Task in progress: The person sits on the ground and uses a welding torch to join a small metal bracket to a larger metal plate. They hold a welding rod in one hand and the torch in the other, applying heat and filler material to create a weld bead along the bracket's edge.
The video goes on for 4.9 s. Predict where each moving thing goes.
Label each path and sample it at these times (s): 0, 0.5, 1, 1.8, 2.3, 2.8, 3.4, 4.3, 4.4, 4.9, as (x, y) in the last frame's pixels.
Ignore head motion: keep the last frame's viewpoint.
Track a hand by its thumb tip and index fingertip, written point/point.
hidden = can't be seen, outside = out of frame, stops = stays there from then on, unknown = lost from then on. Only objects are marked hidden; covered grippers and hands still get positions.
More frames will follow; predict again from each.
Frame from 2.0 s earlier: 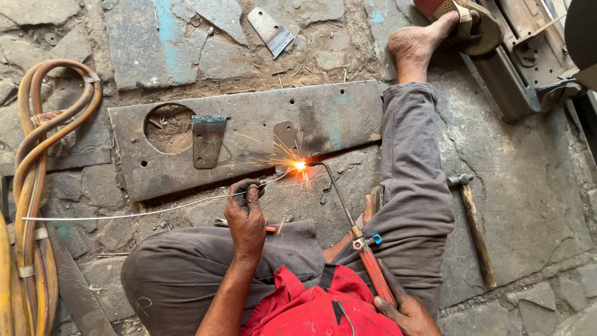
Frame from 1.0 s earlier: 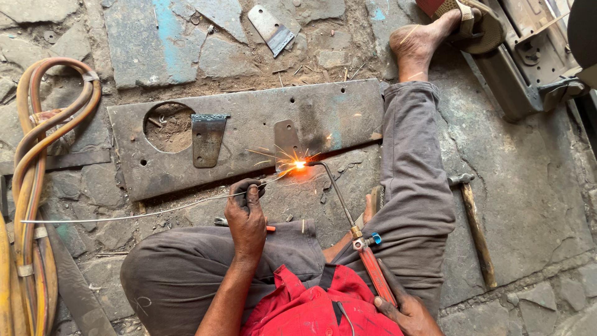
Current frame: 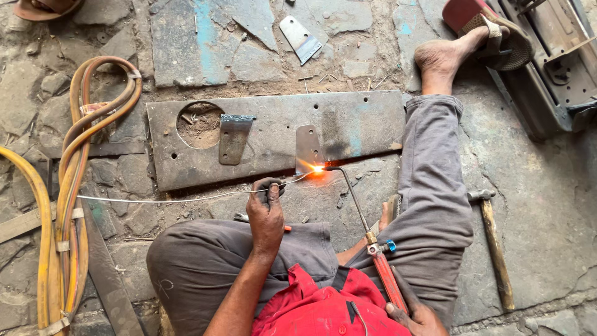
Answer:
long thin filler rod: (196, 199) (195, 199) (196, 199) (187, 213) stops

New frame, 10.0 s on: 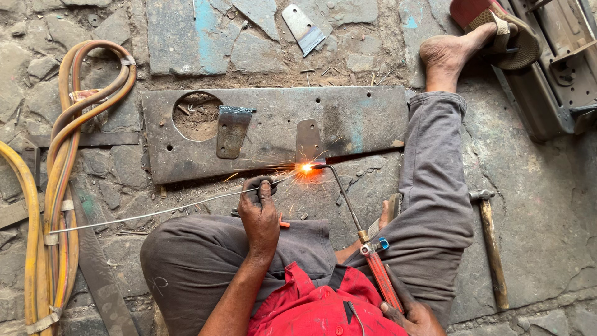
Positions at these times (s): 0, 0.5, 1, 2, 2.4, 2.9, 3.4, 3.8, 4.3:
long thin filler rod: (177, 208) (177, 207) (177, 209) (177, 211) (177, 210) (175, 212) (174, 223) (173, 224) (172, 231)

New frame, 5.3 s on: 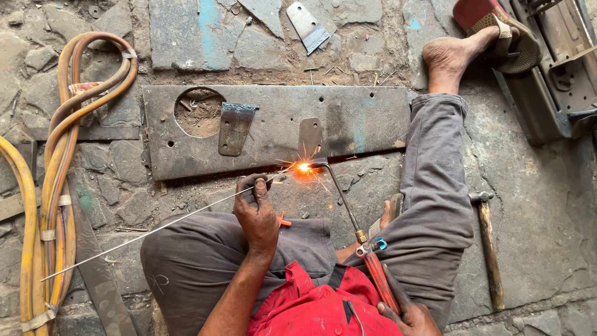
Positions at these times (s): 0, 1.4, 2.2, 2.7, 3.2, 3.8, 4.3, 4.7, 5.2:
long thin filler rod: (168, 224) (170, 218) (168, 219) (167, 218) (168, 214) stops

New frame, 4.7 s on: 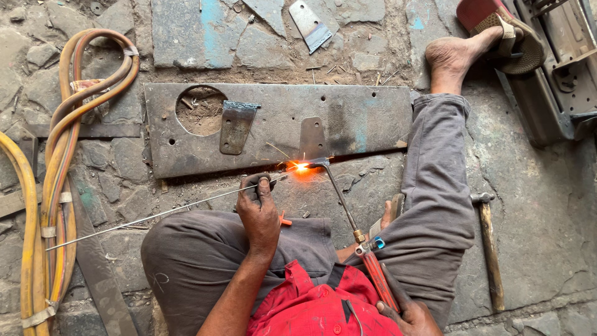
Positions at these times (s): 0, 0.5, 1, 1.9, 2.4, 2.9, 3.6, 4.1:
gas welding torch with red handle: (359, 238) (359, 237) (358, 238) (358, 239) (360, 239) (378, 233) (427, 219) (428, 218)
long thin filler rod: (170, 211) (169, 212) (169, 212) (169, 212) (168, 215) (166, 228) (284, 137) (308, 121)
left hand: (265, 180)/(267, 179) (264, 181)/(266, 179) (265, 180)/(266, 178) (265, 180)/(266, 179) (265, 180)/(266, 178) (257, 179)/(259, 176) (285, 137)/(269, 136) (314, 128)/(287, 129)
right hand: (381, 306)/(385, 269) (380, 306)/(386, 265) (381, 306)/(384, 269) (381, 307)/(385, 269) (381, 306)/(384, 269) (398, 308)/(395, 273) (445, 290)/(416, 259) (450, 289)/(417, 255)

